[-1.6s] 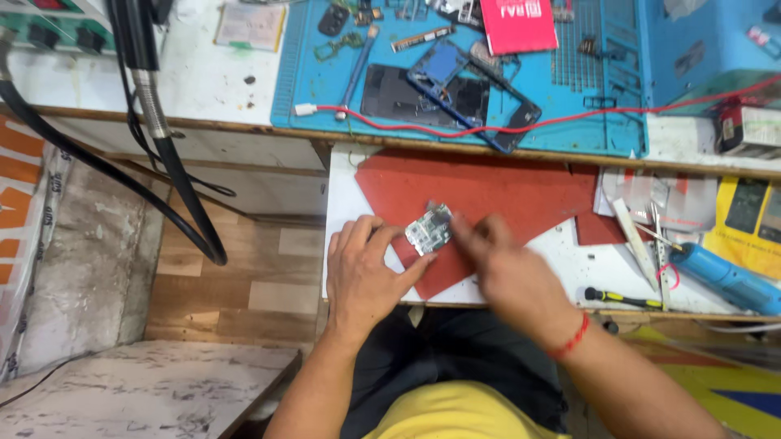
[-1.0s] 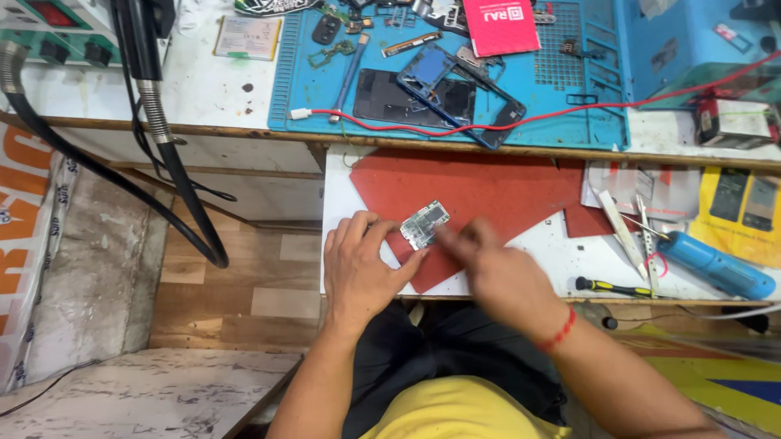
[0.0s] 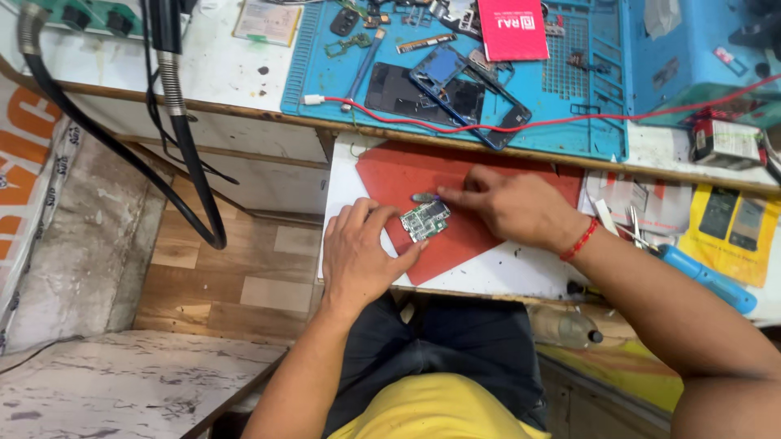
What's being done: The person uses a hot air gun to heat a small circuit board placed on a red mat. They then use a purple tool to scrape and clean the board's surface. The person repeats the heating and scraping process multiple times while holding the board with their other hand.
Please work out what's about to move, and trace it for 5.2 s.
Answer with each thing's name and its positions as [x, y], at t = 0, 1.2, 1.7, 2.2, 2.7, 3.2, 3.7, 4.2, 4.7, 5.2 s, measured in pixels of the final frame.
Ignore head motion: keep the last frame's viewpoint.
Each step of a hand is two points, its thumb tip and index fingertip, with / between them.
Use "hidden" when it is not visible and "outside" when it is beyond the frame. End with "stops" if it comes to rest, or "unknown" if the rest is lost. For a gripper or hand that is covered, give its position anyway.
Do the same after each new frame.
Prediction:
purple toothbrush: [436, 198] [443, 190] [442, 185] [434, 203] [440, 182] [441, 206] [438, 194] [427, 208] [439, 209] [424, 210]
small circuit board: [426, 221] [422, 211] [421, 211] [419, 218] [423, 206] stops
left hand: [421, 244]/[399, 213] [420, 235]/[398, 205] [420, 235]/[397, 207] [422, 240]/[396, 212] [425, 229]/[397, 202] [426, 231]/[400, 204] [421, 231]/[396, 204] stops
right hand: [479, 216]/[435, 200] [488, 226]/[447, 197] [484, 217]/[447, 190] [475, 232]/[439, 209] [482, 220]/[441, 191] [479, 229]/[437, 201] [481, 226]/[436, 197] [468, 229]/[430, 204] [475, 225]/[433, 200] [469, 226]/[429, 202]

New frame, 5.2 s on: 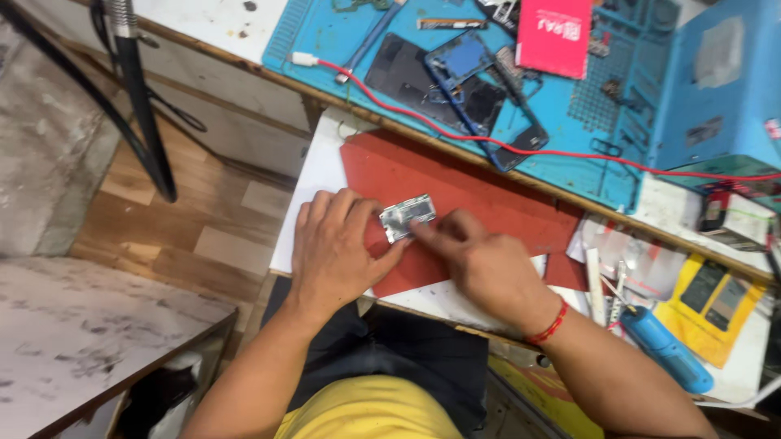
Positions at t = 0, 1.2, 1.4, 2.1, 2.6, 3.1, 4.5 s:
purple toothbrush: [411, 224] [435, 191] [441, 192] [404, 225] [404, 231] [395, 230] [431, 203]
left hand: [401, 245]/[377, 212] [406, 240]/[380, 211] [409, 240]/[384, 210] [403, 240]/[381, 211] [405, 241]/[382, 205] [402, 239]/[382, 198] [405, 239]/[379, 215]
right hand: [456, 251]/[418, 217] [473, 232]/[440, 205] [480, 230]/[442, 199] [457, 241]/[422, 210] [461, 239]/[421, 211] [452, 242]/[412, 215] [470, 229]/[433, 201]

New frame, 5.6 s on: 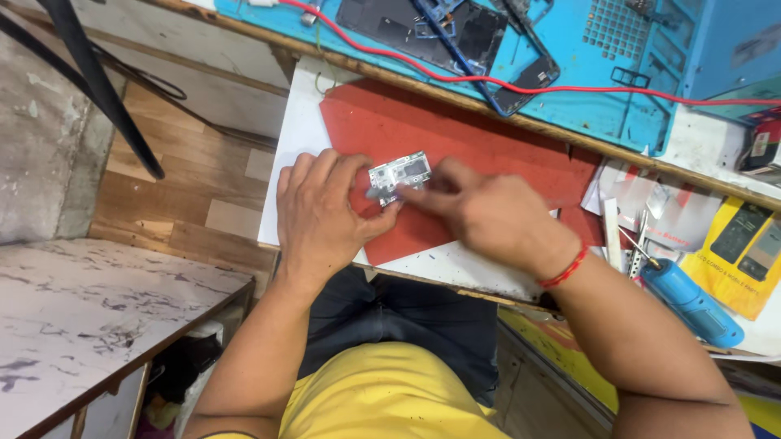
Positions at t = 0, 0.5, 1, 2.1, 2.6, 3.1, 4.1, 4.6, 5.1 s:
purple toothbrush: [394, 191] [401, 190] [412, 187] [421, 181] [426, 178] [420, 189] [437, 176] [413, 165] [416, 179]
left hand: [394, 204]/[370, 165] [396, 204]/[370, 164] [399, 206]/[375, 168] [397, 205]/[371, 172] [398, 224]/[371, 187] [393, 222]/[370, 186] [395, 221]/[370, 189] [391, 221]/[368, 188] [396, 213]/[367, 182]
right hand: [459, 200]/[410, 176] [463, 198]/[416, 173] [471, 197]/[423, 172] [472, 209]/[436, 167] [453, 229]/[435, 180] [448, 242]/[426, 191] [458, 232]/[438, 183] [450, 227]/[427, 174] [455, 219]/[426, 170]

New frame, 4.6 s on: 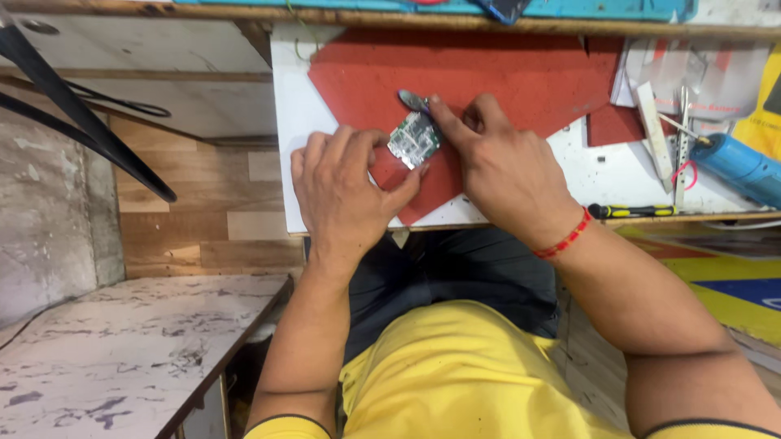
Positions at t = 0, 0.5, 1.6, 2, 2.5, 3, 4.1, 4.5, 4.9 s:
purple toothbrush: [423, 106] [431, 119] [441, 125] [441, 108] [433, 131] [429, 129] [436, 106] [441, 98] [419, 143]
small circuit board: [415, 139] [414, 127] [420, 123] [419, 123] [420, 120] [416, 122] [415, 136] [415, 132] [416, 126]
right hand: [479, 160]/[440, 111] [482, 150]/[439, 106] [508, 122]/[460, 107] [505, 116]/[454, 99] [501, 119]/[451, 106] [495, 128]/[446, 102] [479, 148]/[440, 109] [487, 139]/[449, 100] [479, 154]/[437, 117]

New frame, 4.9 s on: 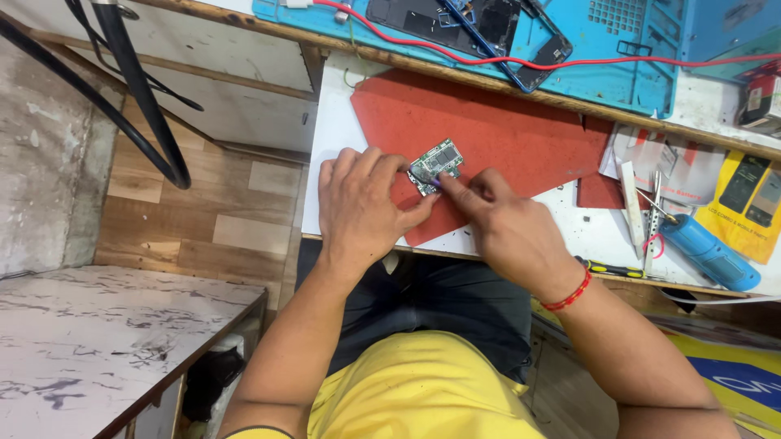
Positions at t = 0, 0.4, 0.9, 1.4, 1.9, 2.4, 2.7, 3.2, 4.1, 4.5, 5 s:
purple toothbrush: [433, 180] [460, 145] [453, 146] [450, 146] [447, 139] [441, 184] [446, 186] [417, 203] [383, 180] [393, 196] [384, 178]
left hand: [430, 200]/[403, 172] [431, 201]/[406, 172] [429, 202]/[403, 165] [425, 196]/[402, 165] [423, 196]/[400, 164] [465, 193]/[462, 161] [429, 206]/[448, 227] [399, 240]/[409, 205] [365, 231]/[380, 192] stops
right hand: [484, 200]/[453, 162] [498, 186]/[461, 153] [501, 171]/[453, 149] [497, 177]/[452, 153] [491, 171]/[448, 148] [467, 199]/[471, 158] [466, 197]/[477, 150] [461, 186]/[448, 144] [453, 186]/[440, 148] stops

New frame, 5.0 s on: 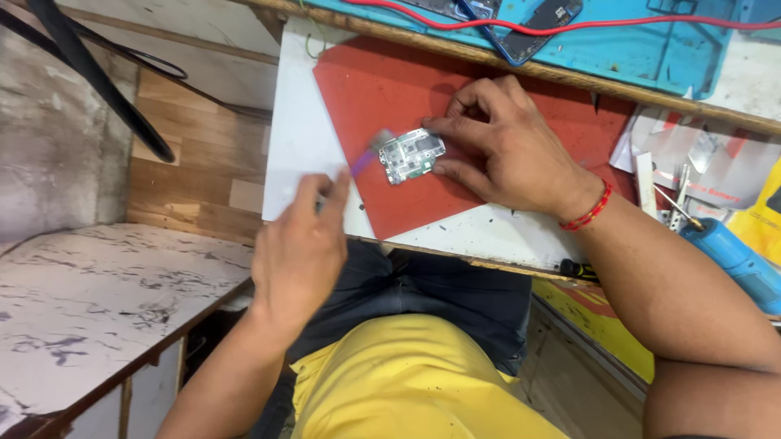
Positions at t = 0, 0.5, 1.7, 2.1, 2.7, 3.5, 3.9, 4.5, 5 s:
black hot air gun with hose: hidden hidden hidden hidden [378, 237] [276, 197] [267, 196] [295, 205] [276, 196]
right hand: [439, 174]/[428, 129] [445, 160]/[429, 127] [443, 166]/[431, 132] [437, 159]/[464, 95] [425, 235]/[447, 175] [445, 164]/[426, 126] stops

